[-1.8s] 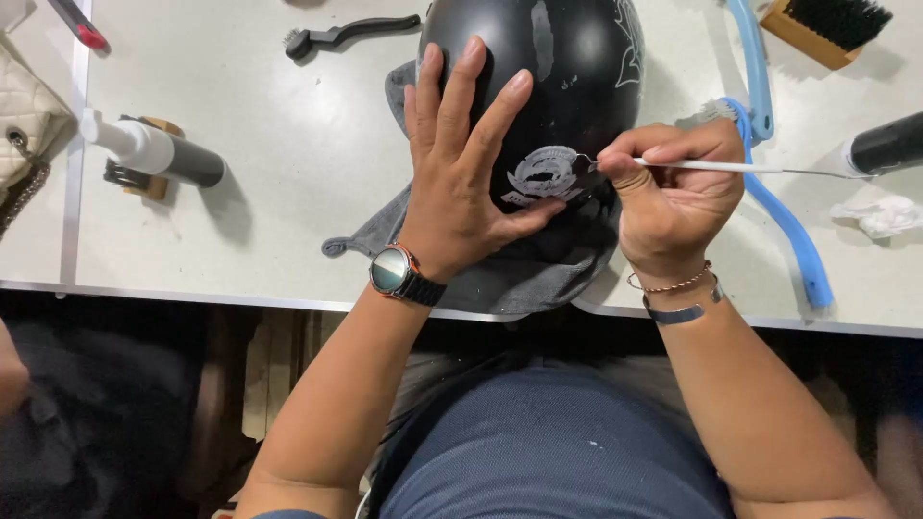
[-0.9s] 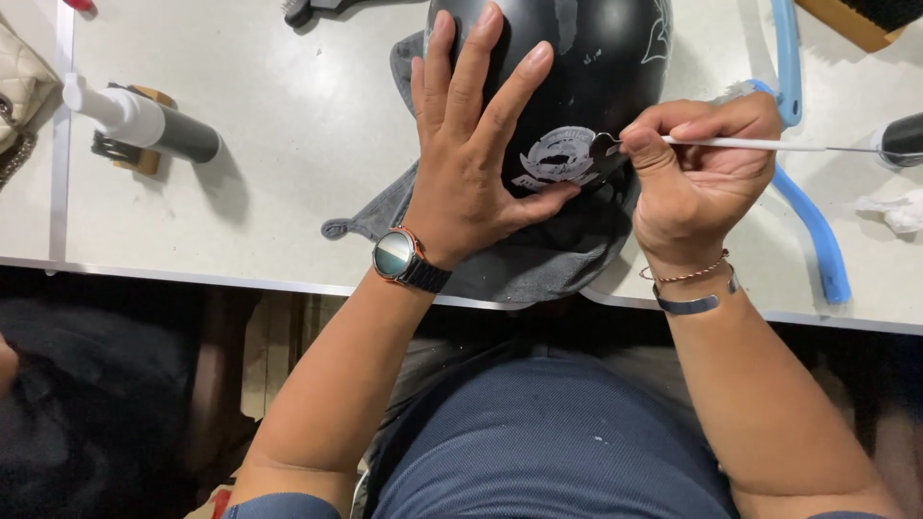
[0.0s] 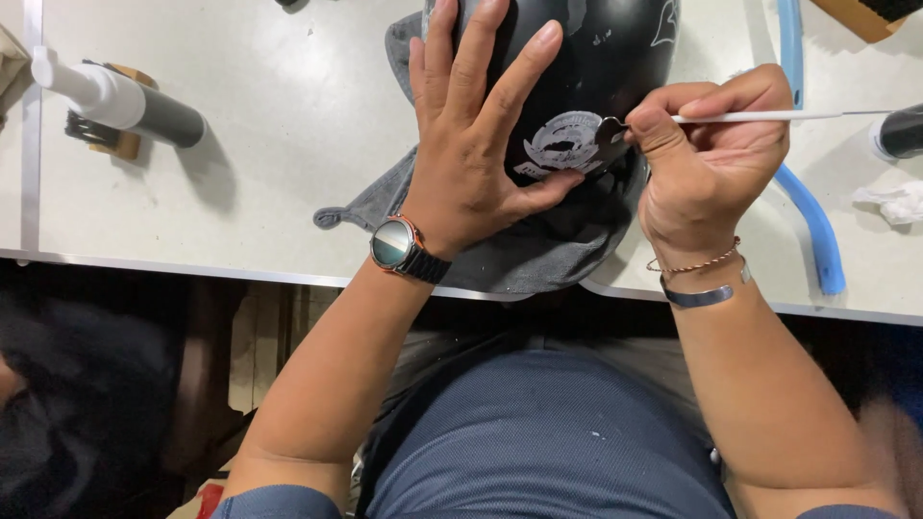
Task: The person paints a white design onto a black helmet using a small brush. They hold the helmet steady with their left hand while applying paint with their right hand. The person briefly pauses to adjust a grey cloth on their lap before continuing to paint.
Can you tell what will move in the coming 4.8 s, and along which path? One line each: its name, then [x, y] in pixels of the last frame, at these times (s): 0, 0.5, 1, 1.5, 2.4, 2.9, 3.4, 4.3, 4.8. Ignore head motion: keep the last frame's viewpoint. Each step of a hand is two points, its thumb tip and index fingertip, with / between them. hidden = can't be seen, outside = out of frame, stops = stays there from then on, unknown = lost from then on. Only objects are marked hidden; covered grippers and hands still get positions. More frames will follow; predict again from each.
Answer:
thin white-handled tool with metal tips: [754, 115] [764, 94] [757, 92] [762, 87] [759, 86] [766, 86] [757, 90] stops
right hand: [630, 100]/[699, 113] [644, 83]/[708, 96] [631, 90]/[694, 96] [634, 81]/[699, 90] [633, 82]/[701, 90] [638, 83]/[702, 92] [631, 78]/[699, 92] stops

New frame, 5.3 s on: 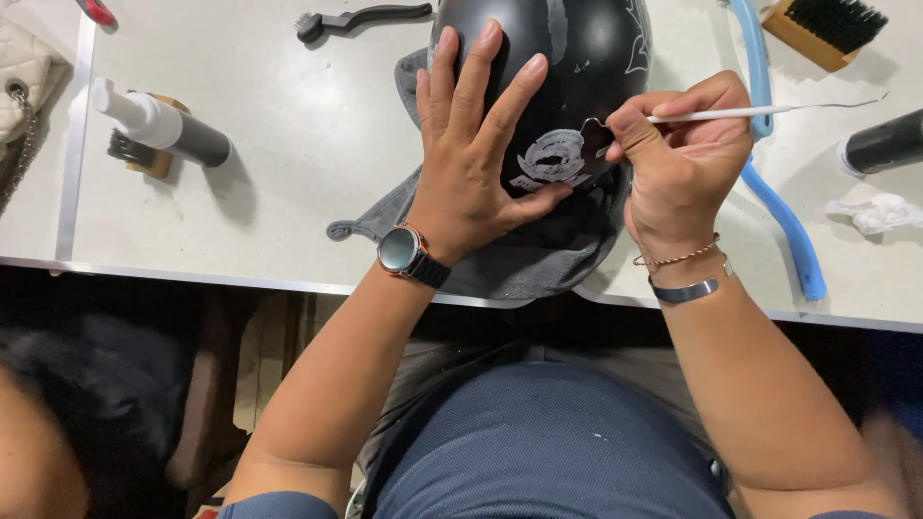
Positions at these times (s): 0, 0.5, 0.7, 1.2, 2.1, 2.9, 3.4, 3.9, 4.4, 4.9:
thin white-handled tool with metal tips: [721, 114] [725, 105] [720, 112] [715, 116] [716, 119] [713, 127] [715, 123] [711, 124] stops

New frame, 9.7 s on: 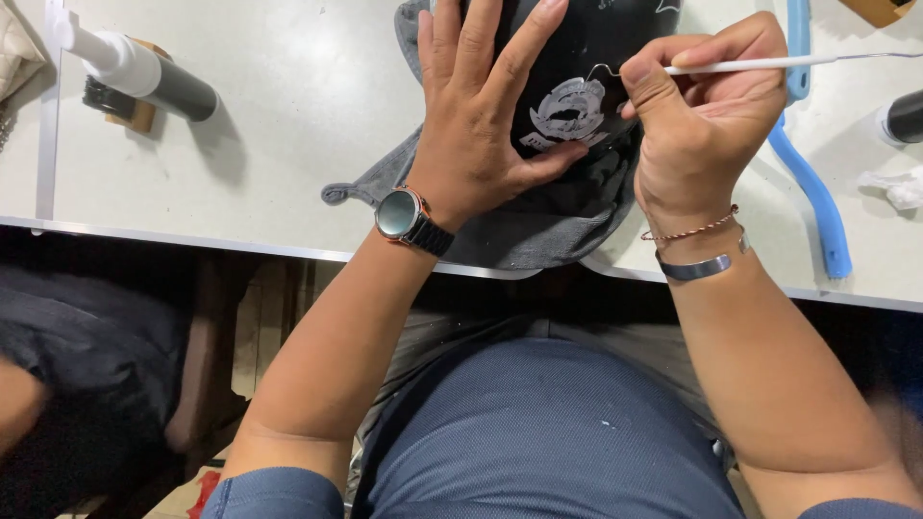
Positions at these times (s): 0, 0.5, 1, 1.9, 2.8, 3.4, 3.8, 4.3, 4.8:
thin white-handled tool with metal tips: [748, 65] [738, 69] [738, 66] [756, 43] [741, 57] [740, 56] [733, 54] [736, 54] [754, 36]
right hand: [628, 46]/[691, 65] [616, 49]/[686, 66] [619, 49]/[679, 64] [628, 43]/[686, 53] [617, 45]/[675, 60] [617, 47]/[679, 59] [611, 50]/[680, 56] [606, 45]/[676, 55] [613, 42]/[687, 47]

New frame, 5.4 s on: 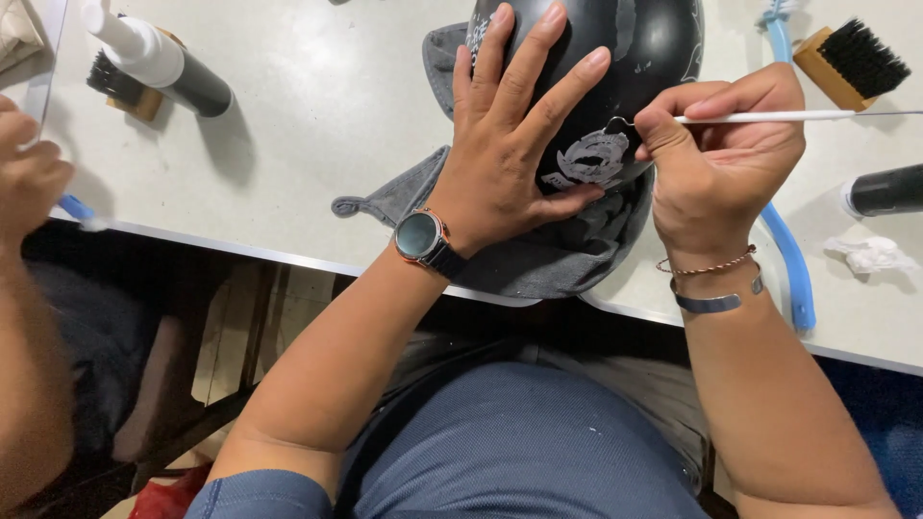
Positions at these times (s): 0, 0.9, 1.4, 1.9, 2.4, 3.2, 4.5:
thin white-handled tool with metal tips: [761, 117] [767, 109] [756, 116] [746, 123] [745, 126] [740, 132] [754, 122]
right hand: [636, 99]/[704, 115] [640, 96]/[710, 110] [633, 101]/[696, 116] [623, 106]/[686, 121] [624, 108]/[687, 122] [621, 109]/[681, 126] [631, 104]/[695, 118]

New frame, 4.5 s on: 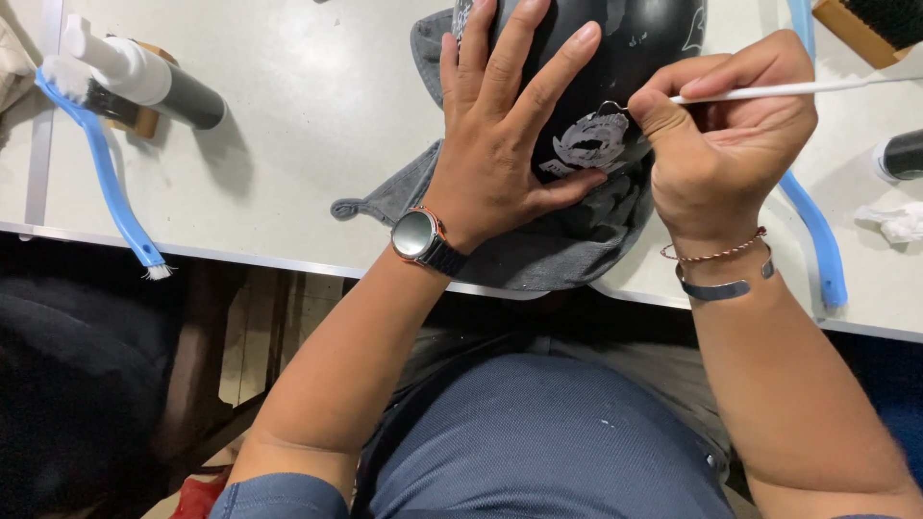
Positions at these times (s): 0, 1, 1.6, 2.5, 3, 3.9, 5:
thin white-handled tool with metal tips: [764, 91] [763, 68] [761, 66] [756, 65] [749, 67] [768, 68] [762, 72]
right hand: [628, 81]/[698, 91] [626, 72]/[704, 75] [623, 77]/[694, 75] [616, 79]/[686, 77] [614, 82]/[682, 79] [626, 74]/[698, 77] [622, 80]/[686, 83]

